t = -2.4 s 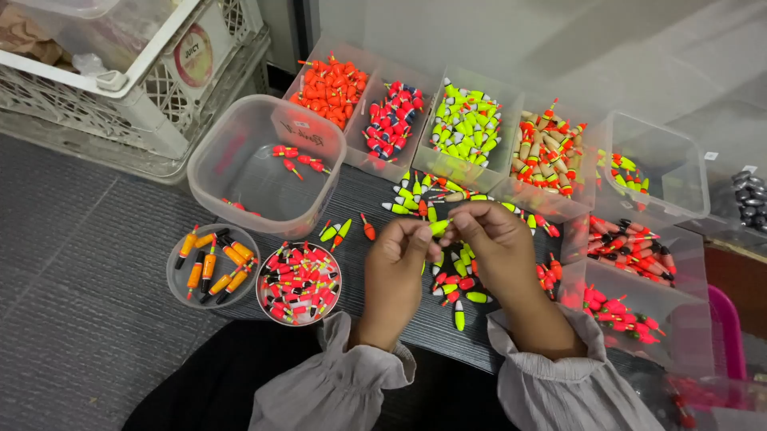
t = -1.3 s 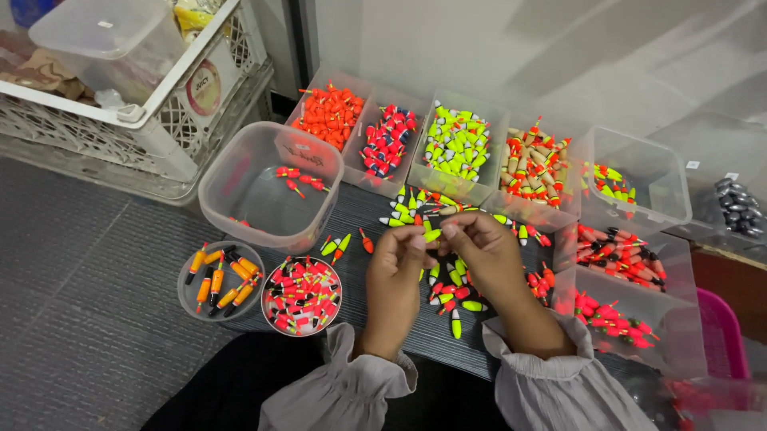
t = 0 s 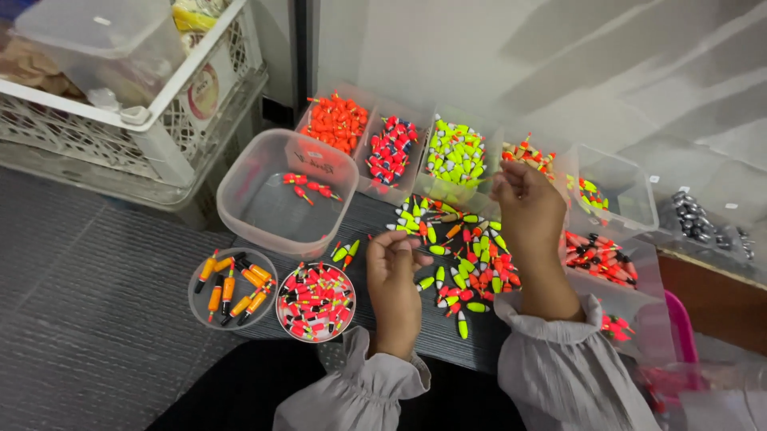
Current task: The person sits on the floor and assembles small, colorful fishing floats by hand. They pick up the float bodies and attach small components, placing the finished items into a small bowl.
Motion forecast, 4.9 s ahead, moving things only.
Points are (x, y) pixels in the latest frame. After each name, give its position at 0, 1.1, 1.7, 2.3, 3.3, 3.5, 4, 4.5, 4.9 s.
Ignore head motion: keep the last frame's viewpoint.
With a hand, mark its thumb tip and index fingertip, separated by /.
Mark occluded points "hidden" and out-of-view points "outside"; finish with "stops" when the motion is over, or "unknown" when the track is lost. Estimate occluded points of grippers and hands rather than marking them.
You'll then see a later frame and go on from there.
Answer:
left hand: (406, 247)/(402, 235) (411, 248)/(411, 240) (410, 247)/(410, 239) (410, 246)/(410, 238) (441, 255)/(445, 240) (439, 253)/(442, 240) (435, 253)/(437, 243) (442, 253)/(438, 243) (438, 257)/(436, 251)
right hand: (498, 181)/(504, 167) (461, 223)/(462, 211) (444, 221)/(445, 216) (445, 236)/(448, 229) (448, 236)/(447, 226) (446, 236)/(444, 227) (438, 242)/(438, 235) (442, 236)/(438, 226) (441, 244)/(438, 239)

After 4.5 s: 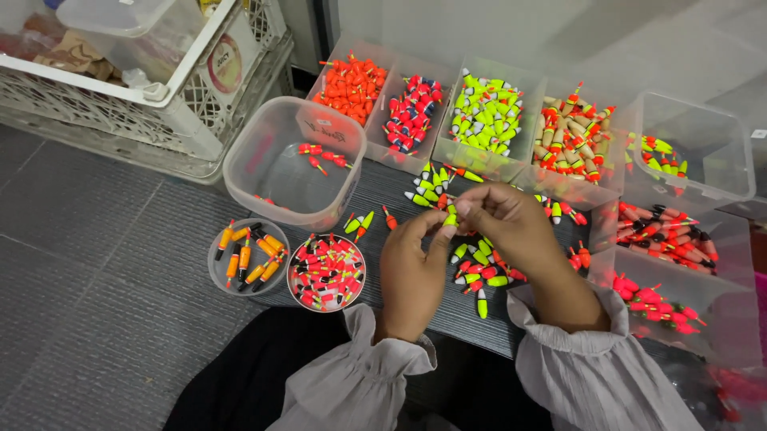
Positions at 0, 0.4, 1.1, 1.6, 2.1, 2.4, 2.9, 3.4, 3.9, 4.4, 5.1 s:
left hand: (450, 227)/(448, 215) (448, 231)/(448, 225) (439, 223)/(451, 227) (441, 223)/(450, 235) (437, 220)/(440, 210) (432, 221)/(431, 205) (446, 232)/(450, 221) (481, 255)/(484, 238) (482, 252)/(478, 236) (462, 238)/(467, 226) (464, 243)/(469, 231)
right hand: (460, 207)/(456, 197) (458, 216)/(456, 211) (463, 206)/(459, 200) (461, 198)/(458, 208) (459, 213)/(453, 203) (523, 164)/(510, 165) (523, 231)/(518, 216) (496, 284)/(499, 262) (512, 279)/(513, 265) (504, 253)/(507, 249) (500, 233)/(508, 234)

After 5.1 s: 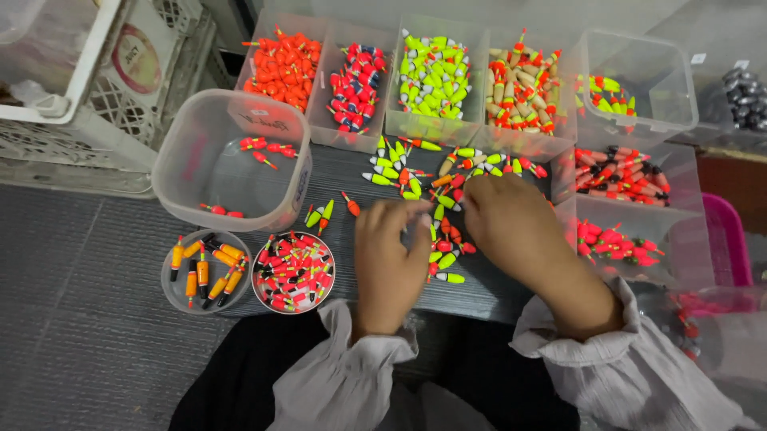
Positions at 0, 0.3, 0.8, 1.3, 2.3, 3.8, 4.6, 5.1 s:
neon yellow float with white tip: (452, 278) (452, 280) (438, 227) (425, 211) (433, 212) hidden hidden hidden
orange-red float: hidden hidden hidden hidden hidden (441, 222) (434, 229) (429, 237)
left hand: (428, 222)/(431, 209) (454, 293)/(462, 268) (444, 237)/(442, 223) (420, 218)/(423, 202) (432, 221)/(432, 206) (444, 237)/(417, 240) (437, 236)/(415, 235) (430, 241)/(428, 217)
right hand: (465, 203)/(473, 202) (474, 185)/(470, 162) (464, 193)/(458, 181) (446, 215)/(440, 206) (443, 210)/(436, 197) (455, 214)/(446, 207) (454, 214)/(448, 207) (433, 230)/(426, 220)

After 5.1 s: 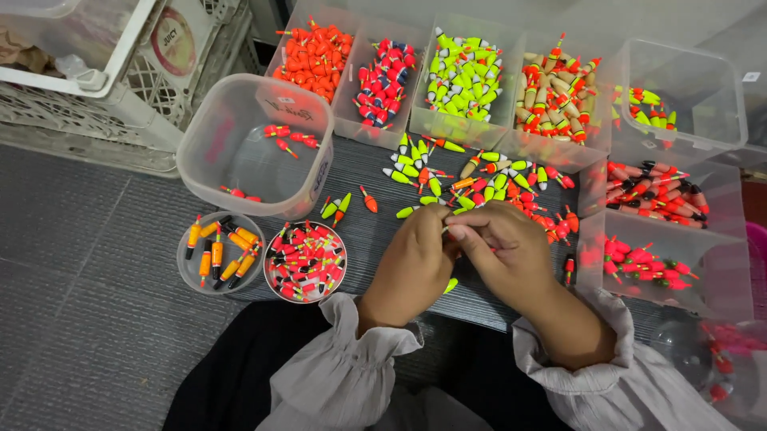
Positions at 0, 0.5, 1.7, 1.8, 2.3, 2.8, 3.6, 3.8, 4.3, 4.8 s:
orange-red float: (449, 236) (450, 237) (455, 226) (459, 224) (458, 220) (459, 225) (456, 227) (453, 218) (450, 220) (475, 187)
left hand: (450, 240)/(450, 216) (447, 238)/(451, 215) (466, 230)/(454, 219) (465, 230)/(467, 217) (459, 226)/(458, 211) (458, 227)/(460, 215) (459, 228)/(461, 223) (450, 220)/(455, 211) (451, 221)/(457, 208) (447, 218)/(441, 200)
right hand: (454, 228)/(448, 218) (455, 224)/(449, 217) (512, 200)/(508, 203) (506, 204)/(490, 219) (487, 214)/(481, 205) (477, 214)/(481, 222) (466, 214)/(470, 226) (483, 197)/(466, 203) (469, 211)/(466, 224) (501, 193)/(483, 204)

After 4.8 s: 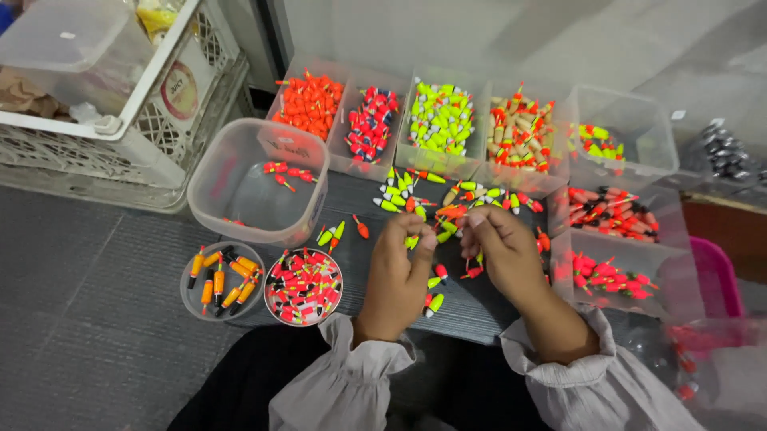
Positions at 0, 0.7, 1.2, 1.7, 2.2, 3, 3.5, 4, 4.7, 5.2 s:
neon yellow float with white tip: hidden hidden hidden hidden hidden (415, 231) (422, 236) (434, 218) (425, 216) hidden
orange-red float: (453, 212) (445, 223) (445, 236) (430, 228) hidden hidden hidden hidden hidden hidden
left hand: (429, 237)/(424, 222) (419, 236)/(410, 225) (437, 242)/(438, 230) (429, 237)/(426, 224) (404, 234)/(403, 234) (423, 235)/(415, 228) (429, 240)/(424, 232) (419, 223)/(427, 240) (419, 227)/(414, 211) (418, 226)/(403, 203)
right hand: (475, 216)/(461, 227) (454, 229)/(451, 223) (460, 233)/(453, 241) (455, 223)/(447, 223) (332, 104)/(333, 100) (434, 218)/(432, 223) (430, 219)/(431, 225) (447, 208)/(446, 212) (438, 216)/(440, 216) (484, 175)/(473, 178)

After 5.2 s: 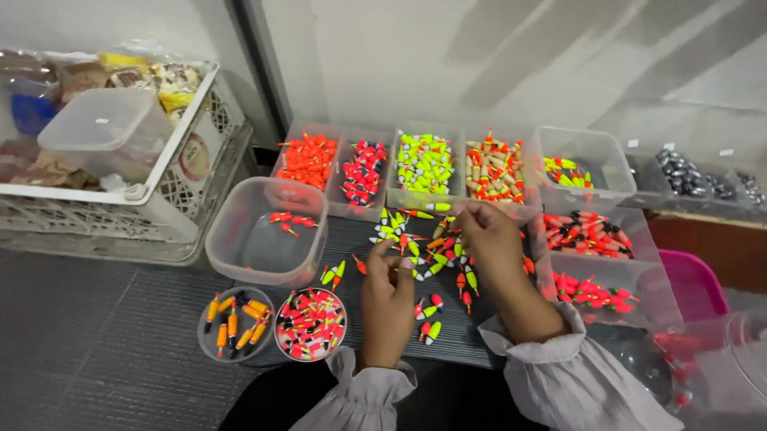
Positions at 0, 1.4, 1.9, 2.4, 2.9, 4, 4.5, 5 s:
small pink-red float: hidden (424, 270) (420, 264) (419, 268) (422, 263) (399, 262) stops
left hand: (406, 262)/(393, 242) (413, 262)/(416, 268) (417, 262)/(422, 268) (409, 261)/(419, 283) (421, 262)/(428, 273) (391, 261)/(400, 251) (396, 263)/(399, 244) (393, 260)/(398, 251)
right hand: (461, 212)/(453, 215) (441, 276)/(435, 266) (429, 262)/(431, 276) (429, 259)/(427, 277) (433, 255)/(433, 274) (439, 250)/(437, 243) (423, 245)/(428, 242) (458, 221)/(456, 205)

